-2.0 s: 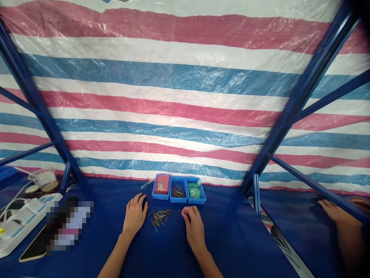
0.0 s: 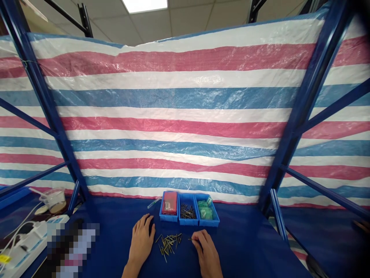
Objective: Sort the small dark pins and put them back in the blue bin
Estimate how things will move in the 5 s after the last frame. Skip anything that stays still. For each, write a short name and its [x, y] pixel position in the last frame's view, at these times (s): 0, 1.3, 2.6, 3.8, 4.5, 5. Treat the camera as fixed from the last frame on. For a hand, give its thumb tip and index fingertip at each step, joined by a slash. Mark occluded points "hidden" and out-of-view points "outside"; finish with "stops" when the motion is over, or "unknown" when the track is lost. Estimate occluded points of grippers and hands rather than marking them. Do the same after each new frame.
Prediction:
small dark metal pin: [190, 239] [195, 232] [190, 237] [192, 239] [190, 241] [193, 240]

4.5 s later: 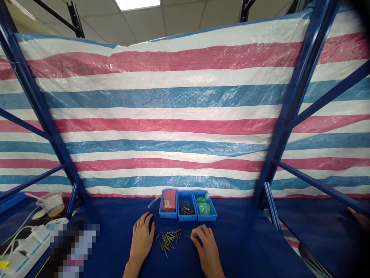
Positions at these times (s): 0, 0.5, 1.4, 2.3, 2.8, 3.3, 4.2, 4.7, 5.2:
small dark metal pin: [189, 236] [192, 235] [191, 234] [191, 234] [192, 229] [191, 234] [191, 234] [190, 235] [189, 236]
right hand: [194, 234]/[192, 240] [195, 232]/[193, 238] [194, 233]/[191, 236] [194, 233]/[193, 238] [194, 232]/[194, 237] [194, 233]/[193, 237] [194, 233]/[193, 238] [196, 231]/[191, 232] [192, 234]/[192, 240]

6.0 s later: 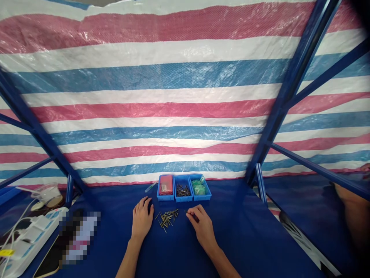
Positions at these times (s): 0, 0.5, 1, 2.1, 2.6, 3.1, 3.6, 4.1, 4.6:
small dark metal pin: [187, 214] [186, 214] [185, 214] [185, 212] [186, 213] [188, 209] [185, 215] [184, 225] hidden
right hand: [189, 212]/[188, 216] [191, 209]/[188, 211] [189, 213]/[188, 217] [190, 213]/[189, 216] [190, 213]/[191, 217] [190, 211]/[188, 214] [190, 213]/[188, 218] [187, 215]/[184, 213] [184, 221]/[183, 225]

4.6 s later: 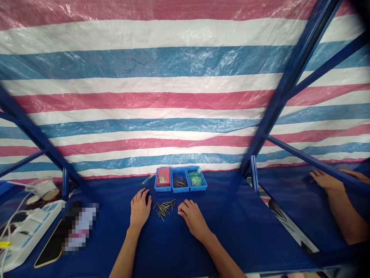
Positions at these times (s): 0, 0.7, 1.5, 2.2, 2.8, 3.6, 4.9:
right hand: [181, 210]/[180, 213] [185, 203]/[184, 208] [186, 200]/[188, 209] [187, 201]/[186, 207] [190, 199]/[185, 196] [189, 201]/[190, 205] [187, 202]/[184, 205]

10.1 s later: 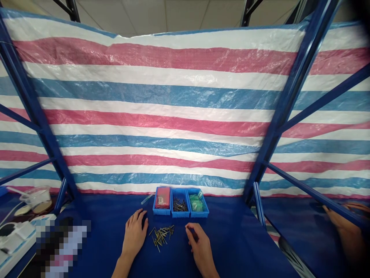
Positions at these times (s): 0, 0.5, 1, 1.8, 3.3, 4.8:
small dark metal pin: [186, 226] [185, 230] [187, 249] hidden [182, 225] [181, 228]
right hand: [187, 228]/[185, 229] [187, 229]/[184, 231] [186, 230]/[183, 233] [183, 236]/[186, 241] [183, 226]/[183, 232] [184, 227]/[183, 227]

